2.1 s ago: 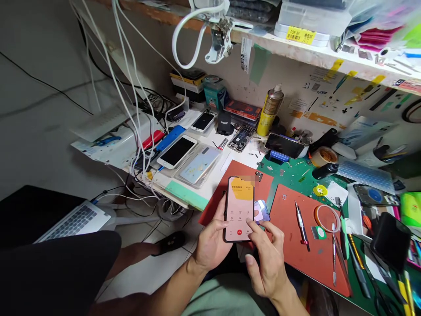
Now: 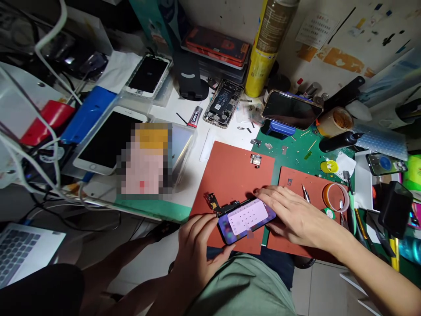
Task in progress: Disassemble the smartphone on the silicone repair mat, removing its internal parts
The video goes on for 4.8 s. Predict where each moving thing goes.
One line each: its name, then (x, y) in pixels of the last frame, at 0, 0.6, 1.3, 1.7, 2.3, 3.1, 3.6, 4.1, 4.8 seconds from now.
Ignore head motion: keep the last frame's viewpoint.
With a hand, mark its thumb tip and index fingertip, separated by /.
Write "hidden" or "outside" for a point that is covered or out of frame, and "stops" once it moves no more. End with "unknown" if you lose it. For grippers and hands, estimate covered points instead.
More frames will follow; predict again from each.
phone display panel: (246, 219) (251, 228) (241, 235) (239, 236) (246, 232) (247, 236) (248, 229) (252, 223) (255, 223)
left hand: (226, 235)/(219, 219) (228, 235)/(220, 220) (227, 236)/(219, 237) (229, 236)/(220, 242) (230, 240)/(215, 232) (229, 239)/(219, 240) (228, 237)/(217, 233) (225, 236)/(218, 227) (226, 232)/(215, 221)
right hand: (270, 220)/(254, 197) (266, 225)/(252, 198) (272, 221)/(250, 207) (272, 220)/(249, 204) (264, 222)/(246, 198) (266, 224)/(253, 202) (261, 226)/(248, 196) (260, 224)/(247, 193) (262, 223)/(246, 192)

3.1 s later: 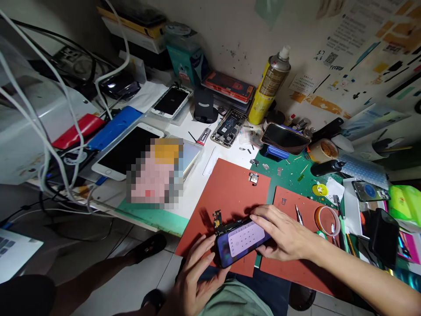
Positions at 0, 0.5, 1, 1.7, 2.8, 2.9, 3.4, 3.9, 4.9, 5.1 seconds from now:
phone display panel: (243, 241) (243, 237) stops
opened phone body with battery: (236, 226) (235, 222) (233, 220) stops
left hand: (222, 256)/(214, 254) (222, 253)/(213, 246) (218, 253)/(213, 241) (220, 249)/(211, 233) (221, 251)/(213, 236) (221, 252)/(213, 236) (222, 249)/(212, 232) (222, 248)/(213, 232) (224, 255)/(220, 236) (222, 252)/(218, 237)
right hand: (260, 242)/(249, 216) (255, 243)/(245, 210) (255, 241)/(244, 207) (256, 241)/(244, 207) (258, 240)/(245, 209) (257, 241)/(245, 211) (281, 252)/(273, 248) (272, 264)/(266, 257) (268, 250)/(271, 214) (267, 244)/(261, 212)

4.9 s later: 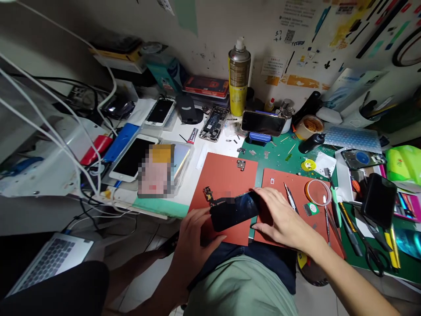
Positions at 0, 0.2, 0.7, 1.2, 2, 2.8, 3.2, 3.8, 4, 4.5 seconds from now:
phone display panel: (234, 211) (234, 212) (234, 214) (235, 214) (235, 212) (230, 201) stops
opened phone body with battery: (224, 201) (223, 201) (223, 204) (223, 204) (235, 223) (233, 215) stops
left hand: (220, 231)/(212, 215) (218, 228)/(211, 216) (218, 230)/(211, 220) (219, 230)/(215, 216) (214, 226)/(212, 210) (210, 213)/(216, 207) (209, 211)/(215, 206) (210, 210)/(216, 205) (209, 211)/(216, 208) (209, 213)/(215, 210)
right hand: (256, 223)/(253, 191) (256, 218)/(243, 190) (257, 215)/(239, 196) (256, 216)/(240, 195) (255, 214)/(240, 189) (246, 242)/(230, 229) (249, 229)/(249, 236) (257, 212)/(260, 211) (261, 205)/(259, 214) (257, 203)/(260, 210)

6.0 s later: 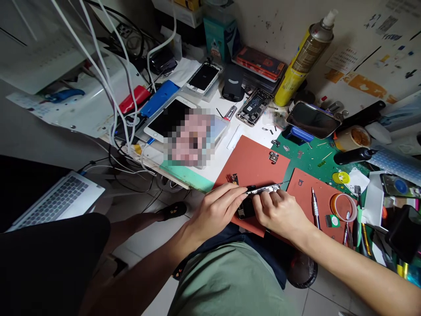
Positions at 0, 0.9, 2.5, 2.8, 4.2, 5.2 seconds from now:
opened phone body with battery: (250, 206) (259, 199) hidden (265, 201) (256, 202) (256, 203)
black spudger: hidden hidden (374, 237) (328, 214) (283, 190) (282, 191)
right hand: (262, 197)/(261, 207) (254, 206)/(256, 211) (360, 246)/(349, 243) (322, 222)/(315, 221) (272, 191)/(270, 193) (273, 190)/(273, 192)

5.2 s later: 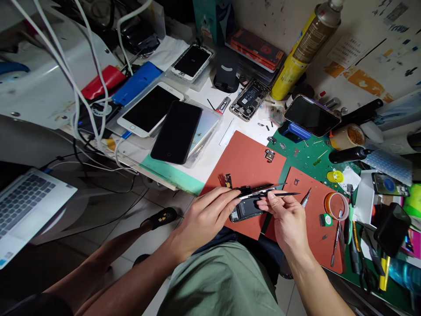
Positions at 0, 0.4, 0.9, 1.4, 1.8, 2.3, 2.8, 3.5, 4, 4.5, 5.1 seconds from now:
phone display panel: (255, 191) (254, 191) (254, 191) (253, 190) (254, 187) (258, 185) (260, 185) (260, 178) (226, 132) (265, 129) (275, 161)
black spudger: (280, 195) (278, 218) (266, 222) (252, 237) (256, 243) (278, 215) (281, 217) (283, 240) (313, 221) (313, 225) (313, 232)
left hand: (234, 200)/(243, 193) (235, 201)/(243, 193) (234, 200)/(244, 193) (233, 199)/(243, 192) (232, 197)/(242, 194) (235, 193)/(243, 194) (236, 193)/(246, 192) (226, 185)/(231, 186) (208, 149)/(206, 152) (234, 157)/(255, 147) (256, 180)/(265, 150)
right hand: (270, 192)/(268, 193) (264, 215)/(259, 210) (265, 214)/(248, 210) (254, 233)/(242, 221) (260, 237)/(247, 226) (278, 209)/(278, 199) (285, 210)/(273, 200) (287, 230)/(282, 221) (312, 244)/(313, 226) unknown

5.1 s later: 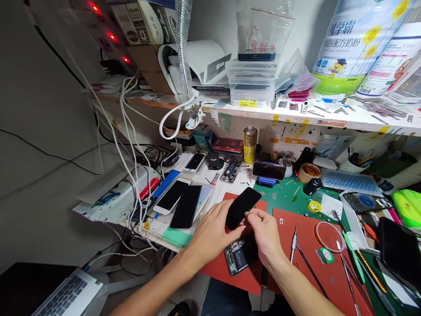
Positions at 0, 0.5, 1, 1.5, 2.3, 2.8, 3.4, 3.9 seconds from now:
phone display panel: (243, 208) (233, 169) (234, 165) (232, 168) stops
opened phone body with battery: (240, 255) (240, 255) (240, 255) (240, 255) (248, 252) (239, 261) stops
black spudger: (312, 271) (312, 271) (312, 271) (312, 271) (312, 271) (303, 251) (323, 287) (269, 286)
left hand: (239, 226)/(238, 202) (232, 180)/(228, 168) (235, 174)/(231, 167) (239, 226)/(236, 213) (227, 281)/(219, 264) (235, 263)/(231, 248) (237, 263)/(237, 253) (236, 261)/(239, 252)
right hand: (244, 211)/(246, 220) (250, 231)/(247, 229) (265, 284)/(261, 280) (268, 273)/(267, 276) (270, 244)/(266, 239) (299, 256)/(296, 255) (316, 282)/(313, 274) (260, 281)/(247, 271)

